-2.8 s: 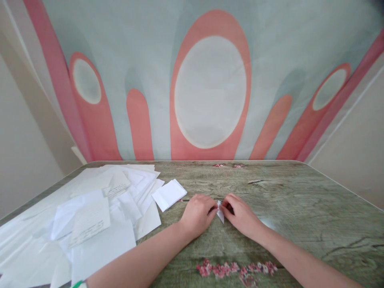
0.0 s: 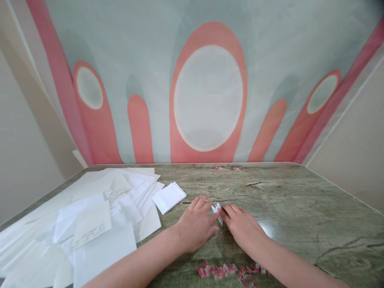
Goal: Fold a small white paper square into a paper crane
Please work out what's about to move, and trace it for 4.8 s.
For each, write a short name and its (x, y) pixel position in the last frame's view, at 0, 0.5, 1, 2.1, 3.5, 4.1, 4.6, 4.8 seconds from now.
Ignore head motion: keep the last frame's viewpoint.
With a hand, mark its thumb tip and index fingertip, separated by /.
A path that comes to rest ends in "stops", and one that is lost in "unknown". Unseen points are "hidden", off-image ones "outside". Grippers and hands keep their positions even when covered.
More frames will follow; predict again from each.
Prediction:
white paper crane: (218, 213) (220, 212) (219, 210) (219, 210) (214, 197) (213, 203) (219, 213) (219, 213)
left hand: (220, 229)/(221, 214) (222, 232)/(222, 217) (220, 223)/(221, 219) (220, 223)/(224, 212) (212, 200)/(204, 200) (213, 201)/(202, 202) (219, 209)/(208, 208) (217, 208)/(209, 207)
right hand: (229, 218)/(220, 213) (235, 217)/(222, 213) (230, 215)/(225, 210) (224, 216)/(222, 206) (224, 227)/(207, 211) (230, 217)/(216, 214) (226, 216)/(219, 216) (224, 218)/(218, 216)

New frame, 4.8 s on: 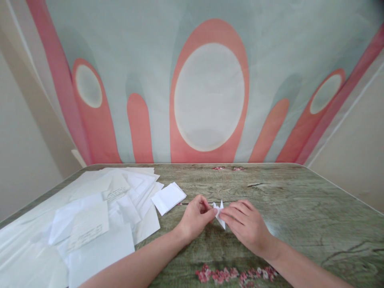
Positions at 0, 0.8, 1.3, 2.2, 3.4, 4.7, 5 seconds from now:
left hand: (218, 209)/(209, 209) (216, 221)/(218, 222) (216, 218)/(217, 220) (218, 214)/(215, 218) (218, 216)/(220, 214) (215, 231)/(223, 219) (217, 230)/(223, 218)
right hand: (225, 220)/(219, 218) (222, 221)/(219, 223) (224, 217)/(222, 222) (224, 214)/(225, 220) (224, 215)/(224, 217) (228, 228)/(222, 223) (229, 230)/(222, 226)

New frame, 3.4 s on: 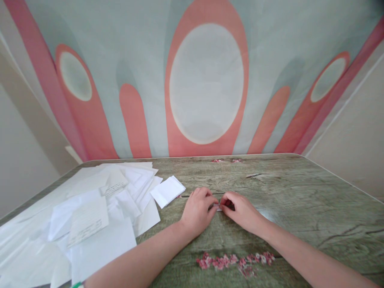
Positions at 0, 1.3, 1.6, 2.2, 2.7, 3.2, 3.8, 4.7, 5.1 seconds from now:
white paper crane: (219, 207) (219, 204) (219, 204) (216, 204) (216, 205) (218, 202) (221, 204) (218, 199) (220, 204)
left hand: (217, 207)/(219, 205) (214, 221)/(222, 209) (216, 220)/(222, 209) (212, 220)/(216, 212) (213, 222)/(215, 212) (215, 219)/(219, 212) (216, 214)/(213, 204) (212, 202)/(213, 203) (214, 203)/(215, 205)
right hand: (223, 206)/(223, 208) (227, 217)/(221, 213) (228, 220)/(221, 216) (228, 216)/(222, 213) (235, 218)/(222, 209) (223, 204)/(218, 194) (225, 208)/(221, 204) (223, 203)/(221, 195) (222, 206)/(221, 206)

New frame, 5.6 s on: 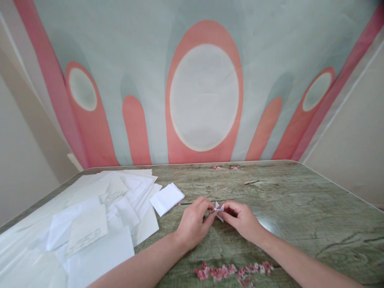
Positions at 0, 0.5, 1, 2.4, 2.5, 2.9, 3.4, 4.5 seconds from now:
left hand: (214, 213)/(214, 213) (212, 213)/(213, 213) (214, 217)/(214, 218) (210, 213)/(209, 209) (211, 214)/(209, 209) (206, 212)/(206, 210) (209, 213)/(210, 210) (215, 217)/(213, 214)
right hand: (219, 213)/(218, 215) (220, 212)/(218, 210) (219, 213)/(219, 216) (221, 211)/(223, 216) (220, 211)/(222, 215) (225, 203)/(220, 205) (223, 210)/(215, 207) (221, 211)/(214, 197)

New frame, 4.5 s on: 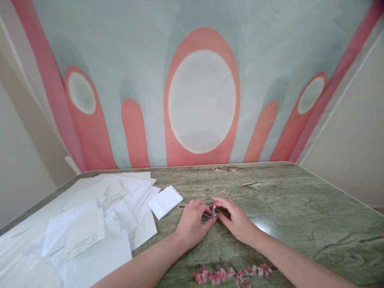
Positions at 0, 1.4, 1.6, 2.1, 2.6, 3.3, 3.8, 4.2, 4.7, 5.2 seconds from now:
white paper crane: (214, 213) (237, 187) (260, 178) (286, 173) (288, 170) (291, 167) (287, 165) (286, 169) stops
left hand: (214, 220)/(212, 217) (208, 217)/(212, 213) (207, 216)/(212, 215) (208, 216)/(213, 215) (209, 215)/(214, 215) (209, 216)/(214, 216) (208, 216)/(214, 216) (209, 219)/(214, 217) (179, 211)/(172, 189) (172, 215)/(169, 203)
right hand: (220, 214)/(212, 200) (241, 188)/(240, 186) (263, 177)/(262, 175) (289, 171)/(289, 168) (291, 173)/(291, 170) (282, 176)/(285, 174) (280, 173)/(284, 172) (263, 177)/(263, 175) (210, 265)/(199, 255) (205, 264)/(193, 255)

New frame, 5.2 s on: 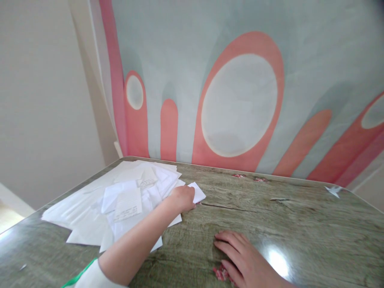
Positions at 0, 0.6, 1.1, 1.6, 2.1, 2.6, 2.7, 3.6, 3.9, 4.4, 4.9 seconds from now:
small white paper square: (193, 193) (194, 176) (234, 203) (236, 218) (239, 233) (240, 227) stops
left hand: (195, 207)/(193, 196) (187, 181)/(188, 184) (235, 207)/(236, 204) (231, 236)/(237, 219) (236, 242)/(237, 246) (231, 226)/(232, 215) (230, 225)/(231, 217) outside/(244, 239) outside/(244, 239) stops
right hand: (226, 259)/(214, 248) (227, 262)/(215, 249) (242, 232)/(237, 211) (242, 231)/(232, 223) (247, 243)/(247, 256) (246, 230)/(248, 241) (246, 230)/(247, 240) (246, 230)/(249, 234) (248, 231)/(247, 233) (249, 235)/(246, 229) (250, 240)/(245, 229)

